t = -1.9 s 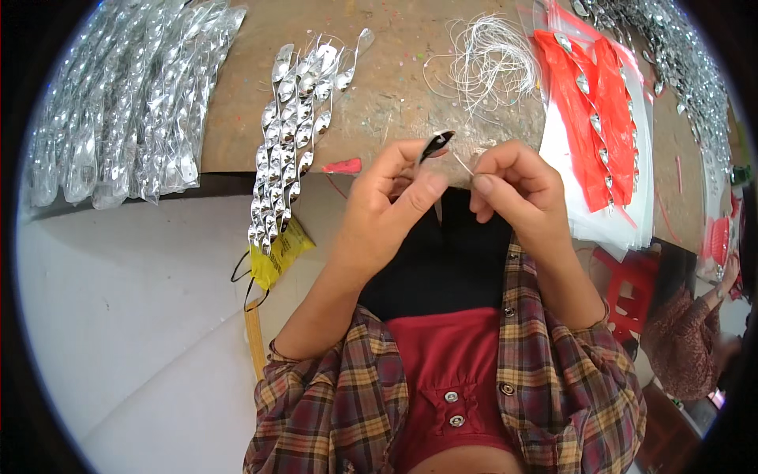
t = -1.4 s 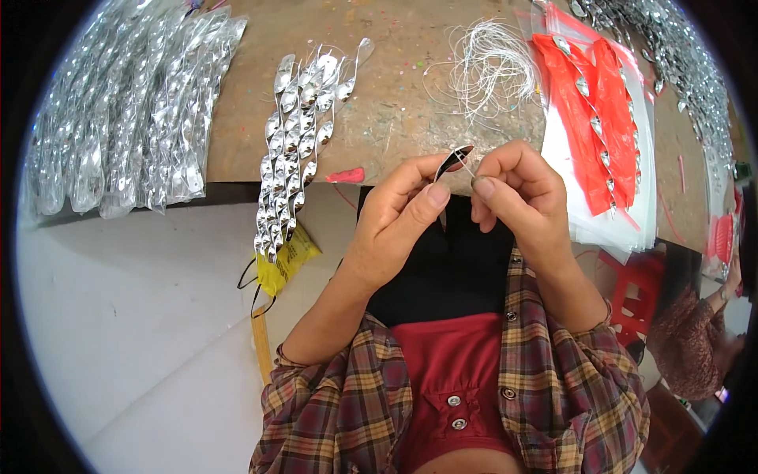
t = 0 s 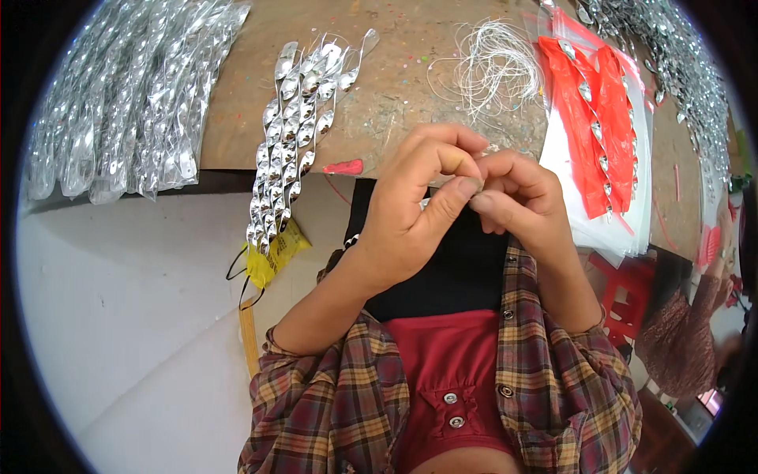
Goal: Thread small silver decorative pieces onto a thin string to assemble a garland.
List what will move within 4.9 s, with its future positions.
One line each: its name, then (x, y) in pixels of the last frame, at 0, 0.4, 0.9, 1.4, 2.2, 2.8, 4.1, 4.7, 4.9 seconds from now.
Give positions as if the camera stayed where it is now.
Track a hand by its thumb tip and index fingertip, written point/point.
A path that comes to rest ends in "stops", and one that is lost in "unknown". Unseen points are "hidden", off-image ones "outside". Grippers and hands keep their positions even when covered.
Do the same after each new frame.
twisted silver strip: (434, 190) (481, 189) (419, 190) (389, 211) hidden hidden (365, 203) (360, 202) (363, 193)
thin white string: (476, 193) (502, 171) (472, 173) (450, 182) (455, 228) (467, 192) (477, 181) stops
left hand: (469, 184)/(470, 176) (468, 198)/(477, 173) (406, 201)/(418, 172) (384, 220)/(391, 196) (444, 255)/(456, 230) (452, 196)/(457, 193) (459, 194)/(461, 186) (458, 191)/(461, 181) (455, 186)/(459, 177)
right hand: (484, 195)/(472, 180) (514, 159)/(503, 159) (518, 146)/(506, 151) (517, 141)/(504, 145) (477, 217)/(468, 214) (497, 175)/(489, 165) (486, 185)/(488, 176) (480, 185)/(478, 183) (478, 187)/(478, 181)

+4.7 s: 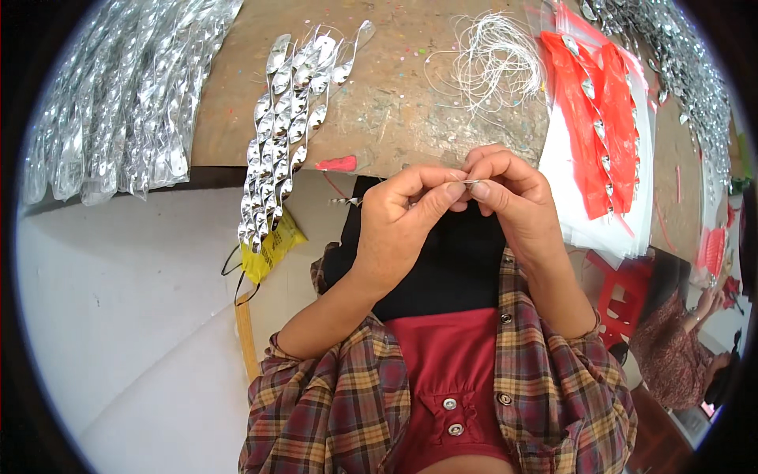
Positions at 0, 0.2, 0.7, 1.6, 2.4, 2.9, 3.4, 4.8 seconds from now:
twisted silver strip: (352, 201) (356, 191) (362, 188) (363, 183) hidden hidden hidden hidden
thin white string: (470, 181) (469, 178) (472, 182) (463, 175) (461, 187) (460, 190) (458, 194) (459, 186)
left hand: (454, 190)/(458, 179) (452, 185)/(456, 175) (455, 184)/(457, 175) (452, 180)/(457, 175) (452, 188)/(455, 183) (451, 192)/(452, 186) (447, 195)/(446, 190) (445, 185)/(453, 187)

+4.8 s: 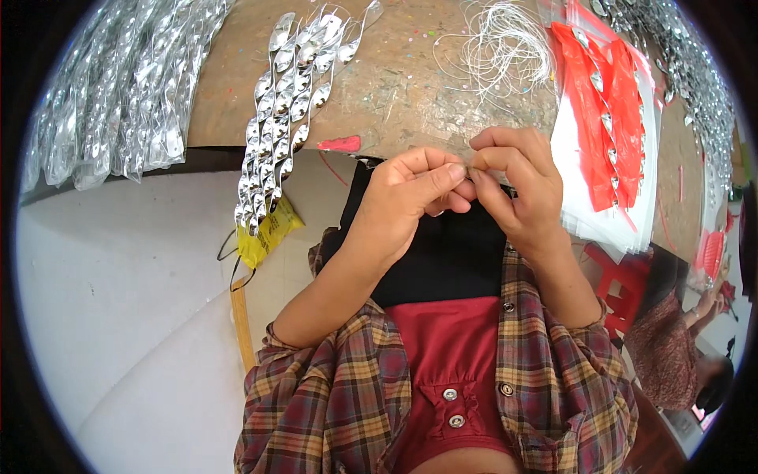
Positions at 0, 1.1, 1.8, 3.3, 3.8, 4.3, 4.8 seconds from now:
twisted silver strip: hidden hidden hidden (278, 56) (273, 91) stops
left hand: (453, 168)/(461, 171) (459, 168)/(463, 168) (452, 169)/(455, 164) (286, 66)/(273, 54) (284, 96)/(273, 69) (362, 131)/(366, 102) (428, 125)/(429, 110)
right hand: (484, 170)/(486, 162) (481, 172)/(484, 170) (476, 184)/(465, 150) (567, 120)/(562, 105) (610, 54)/(611, 51) (579, 30)/(581, 24) outside

